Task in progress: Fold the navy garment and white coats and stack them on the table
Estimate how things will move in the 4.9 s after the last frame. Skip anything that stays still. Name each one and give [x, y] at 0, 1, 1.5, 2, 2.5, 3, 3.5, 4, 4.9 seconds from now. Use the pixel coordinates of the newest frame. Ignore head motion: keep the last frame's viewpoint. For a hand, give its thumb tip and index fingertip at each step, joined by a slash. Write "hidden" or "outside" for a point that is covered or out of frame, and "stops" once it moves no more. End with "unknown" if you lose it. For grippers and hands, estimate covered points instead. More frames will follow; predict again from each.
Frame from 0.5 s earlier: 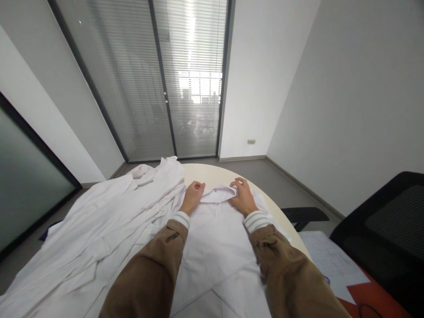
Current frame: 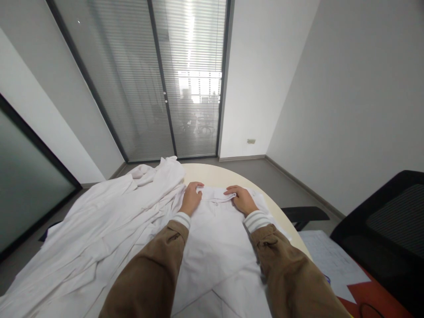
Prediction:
white coat: [219, 265] [218, 264] [218, 271] [212, 282] [205, 280] [210, 282] [216, 290] [221, 295] [224, 297]
left hand: [199, 192]/[202, 185] [201, 191]/[203, 183] [211, 203]/[213, 192] [179, 207]/[175, 197] [175, 219]/[171, 216] [198, 220]/[196, 209] [194, 257]/[188, 240] [204, 299]/[198, 275] outside
right hand: [236, 198]/[224, 194] [220, 198]/[219, 189] [217, 200]/[217, 188] [205, 220]/[212, 201] [207, 214]/[212, 198] [202, 216]/[208, 200] [209, 215]/[207, 196] [213, 211]/[205, 204] [206, 212]/[204, 198]

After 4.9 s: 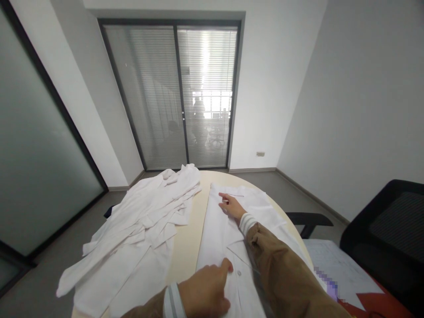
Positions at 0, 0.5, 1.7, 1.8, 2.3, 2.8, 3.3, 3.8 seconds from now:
white coat: [233, 258] [232, 256] [234, 257] [234, 257] [239, 259] [237, 257] [239, 260] [243, 260]
left hand: [225, 306]/[231, 274] [222, 298]/[225, 298] [240, 304]/[241, 303] [241, 304]/[241, 303] [234, 272]/[237, 253] [223, 255]/[225, 238] [218, 243]/[221, 243] [237, 301]/[246, 264]
right hand: [220, 204]/[218, 195] [218, 206]/[217, 195] [222, 203]/[220, 192] [222, 203]/[220, 192] [220, 203]/[219, 192] [215, 212]/[215, 202] [224, 213]/[225, 209] [224, 213]/[220, 211]

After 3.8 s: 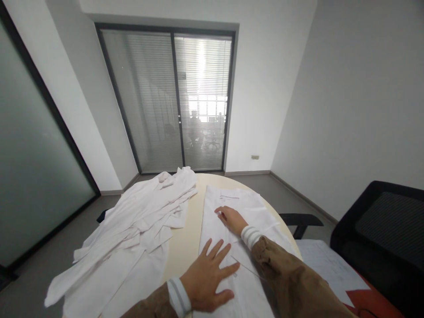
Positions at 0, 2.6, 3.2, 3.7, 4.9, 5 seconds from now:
white coat: [237, 261] [224, 257] [221, 251] [224, 253] [224, 243] [224, 245]
left hand: [231, 300]/[240, 264] outside/[248, 317] [224, 300]/[228, 258] [224, 306]/[227, 260] [257, 283]/[274, 271] [262, 286]/[268, 280]
right hand: [219, 215]/[215, 213] [237, 201]/[231, 190] [223, 206]/[219, 190] [237, 208]/[225, 199] [234, 210]/[229, 209] [235, 210]/[229, 210]

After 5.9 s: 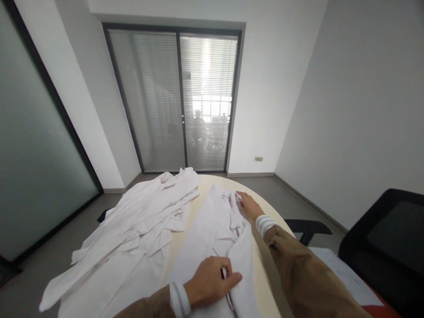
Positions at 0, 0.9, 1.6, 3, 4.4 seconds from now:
white coat: [217, 252] [216, 244] [216, 247] [213, 254] [216, 269]
left hand: [239, 277]/[229, 282] [218, 277]/[223, 269] [208, 288]/[224, 293] outside outside
right hand: [243, 203]/[237, 193] [240, 183]/[241, 184] [237, 190]/[236, 182] [222, 211]/[227, 203] [228, 222]/[226, 215]

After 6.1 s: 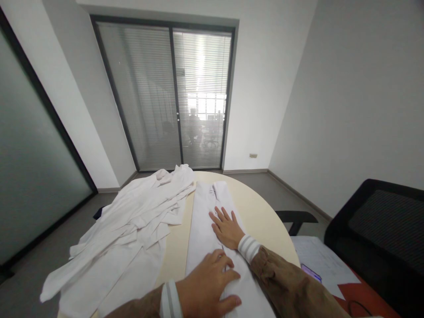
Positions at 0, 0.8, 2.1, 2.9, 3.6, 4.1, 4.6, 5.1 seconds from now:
white coat: [215, 247] [218, 247] [218, 241] [222, 264] [221, 247] [220, 247] [220, 239] [222, 252]
left hand: [240, 307]/[242, 280] [197, 200]/[196, 195] [200, 194]/[196, 189] [190, 226]/[190, 223] [201, 214]/[198, 208] [202, 226]/[192, 213] [201, 219]/[200, 208] [201, 240]/[201, 223]
right hand: [213, 225]/[209, 213] [229, 200]/[229, 194] [230, 194]/[229, 183] [242, 227]/[242, 222] [232, 209]/[231, 200] [232, 220]/[236, 207] [229, 215]/[234, 200] [236, 231]/[234, 209]

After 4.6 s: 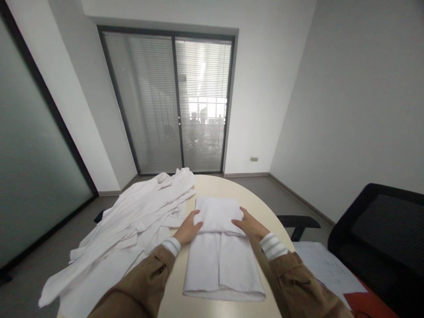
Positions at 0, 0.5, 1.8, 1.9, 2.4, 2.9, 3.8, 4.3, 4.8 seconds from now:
white coat: [221, 244] [223, 257] [222, 248] [222, 247] [219, 231] [221, 234] [220, 255] [220, 254] [220, 249]
left hand: [202, 223]/[201, 211] [202, 244]/[202, 227] [199, 250]/[199, 241] [199, 250]/[200, 240] [197, 236]/[202, 231] [199, 251]/[202, 245] [200, 216]/[200, 208] [201, 214]/[199, 206] [198, 214]/[196, 203]
right hand: [230, 219]/[235, 203] [237, 235]/[235, 213] [239, 242]/[235, 224] [239, 241]/[234, 227] [238, 235]/[233, 222] [241, 242]/[235, 226] [236, 219]/[233, 209] [236, 218]/[234, 209] [238, 215]/[236, 210]

